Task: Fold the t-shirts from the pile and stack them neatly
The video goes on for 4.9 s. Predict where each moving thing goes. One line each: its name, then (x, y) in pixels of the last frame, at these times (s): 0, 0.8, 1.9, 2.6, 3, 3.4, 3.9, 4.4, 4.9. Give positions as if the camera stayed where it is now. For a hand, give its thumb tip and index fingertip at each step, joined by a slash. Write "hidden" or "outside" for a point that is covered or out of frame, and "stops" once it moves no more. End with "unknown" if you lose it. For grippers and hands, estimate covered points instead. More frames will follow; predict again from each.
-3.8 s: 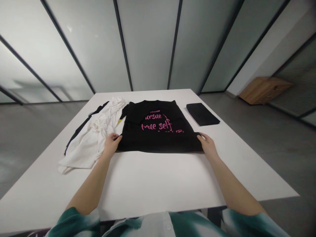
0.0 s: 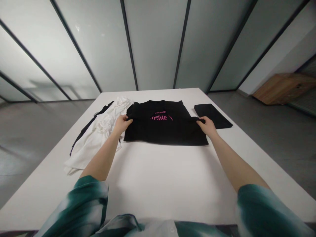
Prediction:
black t-shirt with pink lettering: (163, 124) (164, 121) (163, 126) (162, 119) (160, 127) (161, 129) (162, 130) (159, 123) (158, 123)
left hand: (133, 121)/(128, 121) (121, 114)/(120, 111) (114, 130)/(118, 125) (135, 129)/(135, 123) (128, 145)/(131, 142) (135, 125)/(132, 116) (127, 119)/(129, 118) (123, 108)/(121, 108) (128, 119)/(124, 116)
right hand: (197, 122)/(198, 120) (207, 112)/(207, 112) (219, 131)/(221, 126) (181, 126)/(185, 120) (184, 138)/(187, 132) (194, 124)/(198, 115) (197, 119)/(197, 119) (188, 102)/(188, 101) (186, 113)/(189, 109)

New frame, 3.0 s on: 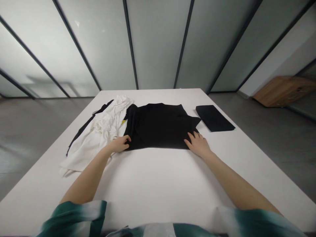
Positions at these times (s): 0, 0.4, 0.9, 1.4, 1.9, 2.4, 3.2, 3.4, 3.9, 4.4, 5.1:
left hand: (127, 146)/(130, 143) (135, 126)/(132, 116) (127, 119)/(129, 117) (122, 107)/(121, 107) (128, 119)/(123, 116) (131, 136)/(129, 131) (125, 126)/(121, 124) (130, 119)/(125, 114) (126, 111)/(126, 110) (142, 134)/(136, 127) (141, 139)/(135, 131)
right hand: (185, 140)/(187, 133) (196, 126)/(199, 117) (198, 121)/(199, 121) (189, 103)/(189, 102) (187, 114)/(190, 110) (193, 132)/(196, 131) (206, 130)/(205, 129) (193, 119)/(191, 117) (194, 110)/(192, 108) (177, 134)/(177, 126) (183, 137)/(184, 132)

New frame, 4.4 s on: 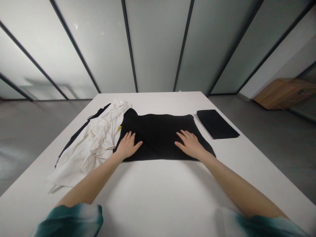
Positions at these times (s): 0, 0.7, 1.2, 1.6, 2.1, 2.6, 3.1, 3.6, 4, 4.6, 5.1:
black t-shirt with pink lettering: (161, 138) (161, 138) (162, 138) (161, 137) (162, 138) (166, 139) (165, 138) (172, 129) (173, 96) (164, 131) (164, 132)
left hand: (139, 141)/(134, 133) (139, 147)/(133, 137) (139, 147)/(129, 138) (145, 144)/(139, 133) (149, 132)/(145, 122) (164, 122)/(158, 115) (161, 119)/(158, 120) (147, 98)/(146, 100) (138, 86)/(138, 89) (142, 137)/(142, 135) (140, 138)/(140, 135)
right hand: (177, 141)/(177, 132) (184, 144)/(184, 138) (185, 143)/(189, 137) (177, 138)/(180, 131) (188, 145)/(187, 143) (174, 162)/(171, 163) (166, 148)/(169, 155) (210, 109)/(205, 112) (211, 92)/(209, 96) (189, 138)/(188, 135) (191, 140)/(190, 138)

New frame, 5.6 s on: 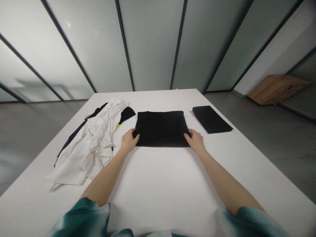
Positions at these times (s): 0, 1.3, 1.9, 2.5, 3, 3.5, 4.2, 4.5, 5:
black t-shirt with pink lettering: (161, 129) (163, 130) (162, 130) (159, 135) (159, 136) (159, 134) (158, 121) stops
left hand: (138, 135)/(135, 130) (138, 147)/(143, 133) (134, 129)/(138, 127) (132, 142)/(137, 134) (138, 156)/(140, 137) (135, 148)/(143, 146) (141, 116)/(143, 119) (143, 117)/(142, 115) (148, 120)/(147, 113)
right hand: (185, 134)/(187, 131) (181, 120)/(185, 114) (181, 124)/(184, 124) (184, 139)/(180, 135) (182, 150)/(176, 135) (184, 149)/(176, 143) (171, 110)/(170, 115) (170, 114)/(170, 111) (164, 119)/(163, 113)

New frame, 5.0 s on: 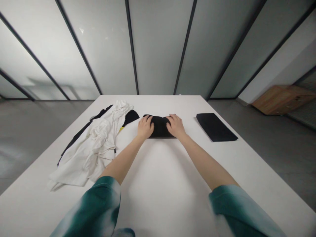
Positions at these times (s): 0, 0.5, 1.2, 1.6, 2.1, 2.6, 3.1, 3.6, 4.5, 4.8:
black t-shirt with pink lettering: (160, 127) (160, 128) (160, 127) (161, 127) (161, 129) (214, 125) (253, 93) (216, 125) (227, 96) (217, 125)
left hand: (152, 124)/(151, 117) (152, 128)/(150, 123) (140, 127)/(141, 127) (140, 126)/(141, 127) (140, 126)/(141, 127) (141, 127)/(141, 127) (141, 127)/(141, 126) (143, 128)/(143, 127) stops
right hand: (168, 124)/(166, 117) (173, 125)/(174, 121) (175, 129)/(177, 130) (174, 128)/(176, 125) (170, 130)/(168, 129) (226, 126)/(225, 119) (258, 97)/(263, 91) (227, 129)/(229, 129) (232, 94)/(238, 93) (224, 127)/(229, 127)

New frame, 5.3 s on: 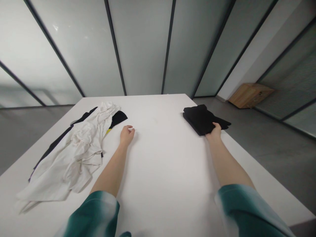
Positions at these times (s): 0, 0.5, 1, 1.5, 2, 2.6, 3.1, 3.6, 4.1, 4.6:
crumpled white t-shirt: (83, 148) (83, 148) (83, 148) (83, 148) (83, 148) (83, 148) (83, 148) (88, 146) (122, 136) (151, 132)
left hand: (133, 130)/(133, 128) (133, 130)/(133, 128) (133, 130)/(134, 129) (135, 132)/(135, 130) (135, 132)/(135, 130) (135, 132)/(135, 131) (130, 130)/(131, 128) (92, 126)/(92, 126) (144, 126)/(147, 125) (157, 138)/(156, 138)

